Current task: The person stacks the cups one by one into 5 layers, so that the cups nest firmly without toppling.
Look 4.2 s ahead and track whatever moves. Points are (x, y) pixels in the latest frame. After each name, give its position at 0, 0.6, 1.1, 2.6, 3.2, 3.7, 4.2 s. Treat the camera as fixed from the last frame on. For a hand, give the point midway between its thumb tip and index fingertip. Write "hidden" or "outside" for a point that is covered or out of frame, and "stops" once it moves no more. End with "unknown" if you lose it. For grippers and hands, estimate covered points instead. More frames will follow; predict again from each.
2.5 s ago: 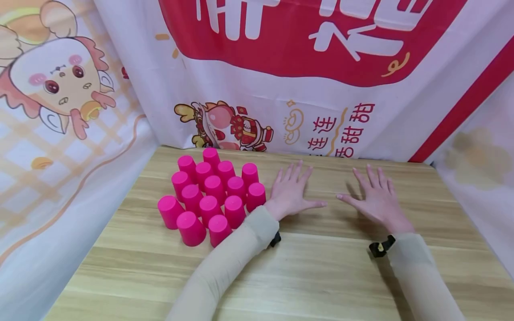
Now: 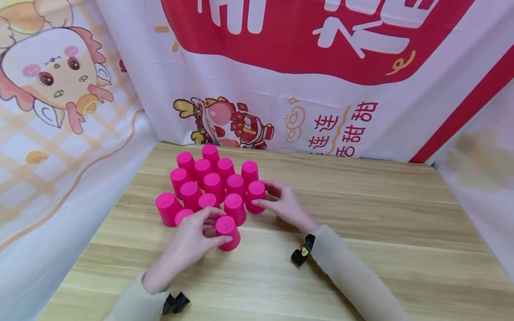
pink plastic cup: (255, 196) (286, 190) (331, 185) (368, 188) stops
pink plastic cup: (227, 233) (237, 235) (239, 235) (276, 222) (306, 209) (325, 196) (342, 184)
left hand: (225, 225) (234, 232) (237, 234) (275, 221) (304, 206) (323, 193) (340, 179)
right hand: (251, 190) (282, 182) (330, 178) (367, 181) stops

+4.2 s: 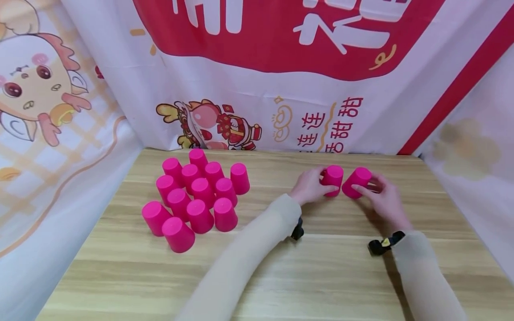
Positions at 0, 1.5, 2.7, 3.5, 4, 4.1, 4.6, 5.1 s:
pink plastic cup: (225, 214) (225, 214) (225, 214) (225, 214) (223, 216) (224, 216) (224, 215) (242, 207)
left hand: (330, 176) (300, 165) (208, 200) (180, 217) (180, 223) stops
right hand: (355, 178) (342, 158) (250, 210) (235, 208) (223, 209) (222, 207) (216, 207) (238, 198)

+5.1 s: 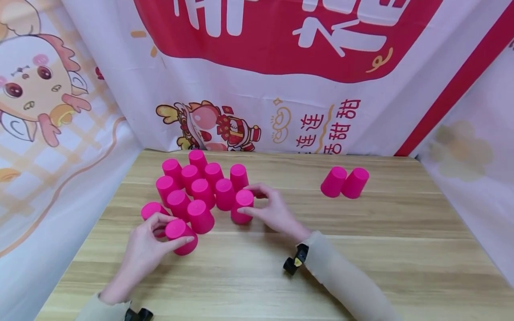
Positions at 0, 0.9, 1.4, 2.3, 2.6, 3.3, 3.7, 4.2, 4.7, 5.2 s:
pink plastic cup: (243, 207) (291, 185) (308, 172) (314, 179) stops
pink plastic cup: (181, 236) (183, 236) (183, 236) (210, 227) (227, 214) (269, 188) (281, 190) (291, 184) (294, 181) (293, 179)
left hand: (181, 227) (181, 228) (181, 227) (211, 219) (227, 207) (272, 182) (284, 181) (293, 175) (297, 172) (292, 169)
right hand: (238, 198) (290, 179) (309, 165) (310, 171) (310, 172) (310, 173) (310, 174) (311, 174) (310, 174) (313, 164)

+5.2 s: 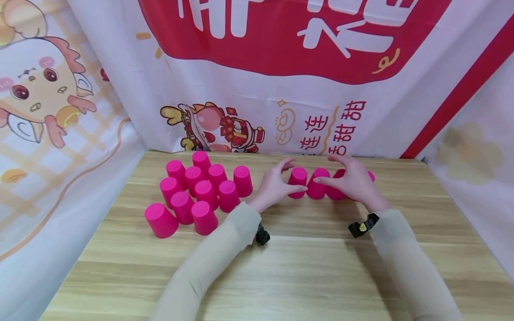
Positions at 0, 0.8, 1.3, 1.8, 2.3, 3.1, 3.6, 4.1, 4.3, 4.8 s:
pink plastic cup: (243, 181) (243, 181) (243, 181) (243, 181) (243, 180) (248, 179) (264, 168) (273, 180) stops
left hand: (295, 171) (258, 177) (239, 183) (238, 185) (235, 187) stops
right hand: (317, 166) (300, 161) (272, 174) (254, 179) (240, 169) (239, 170) (259, 162) (267, 171) stops

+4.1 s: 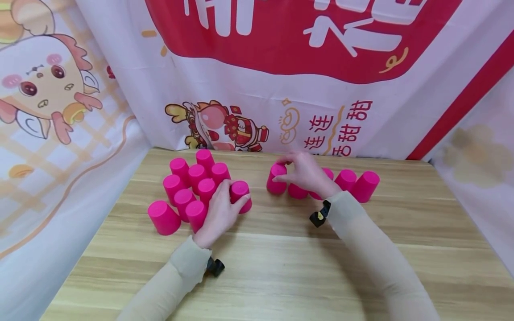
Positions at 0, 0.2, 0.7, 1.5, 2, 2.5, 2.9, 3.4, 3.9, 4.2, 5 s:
pink plastic cup: (241, 196) (241, 196) (241, 196) (248, 187) (262, 172) (276, 160) (289, 158) stops
left hand: (239, 190) (239, 190) (239, 190) (247, 180) (261, 165) (275, 152) (289, 148) (294, 149) (292, 147) (287, 154) (244, 185)
right hand: (270, 171) (272, 173) (273, 172) (288, 168) (298, 187) (302, 200) (306, 205) (306, 207) (306, 206) (301, 206) (264, 225)

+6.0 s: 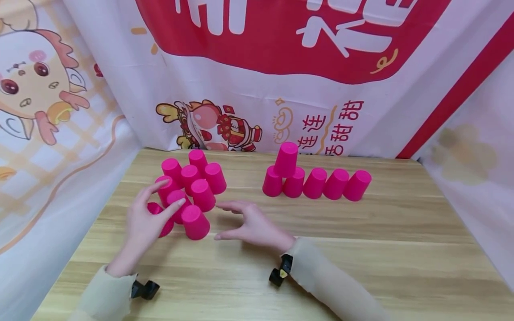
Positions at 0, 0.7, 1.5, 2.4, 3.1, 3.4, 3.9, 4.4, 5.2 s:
pink plastic cup: (195, 222) (195, 222) (194, 223) (202, 223) (237, 217) (254, 209) (291, 199) (321, 194) (365, 167)
pink plastic cup: (161, 220) (154, 219) (153, 219) (158, 218) (176, 225) (188, 225) (209, 223) (213, 224) (252, 204)
left hand: (172, 189) (157, 201) (154, 208) (158, 207) (174, 213) (185, 213) (206, 214) (213, 215) (250, 197)
right hand: (212, 219) (200, 218) (193, 220) (195, 215) (229, 206) (247, 198) (287, 188) (321, 182) (366, 155)

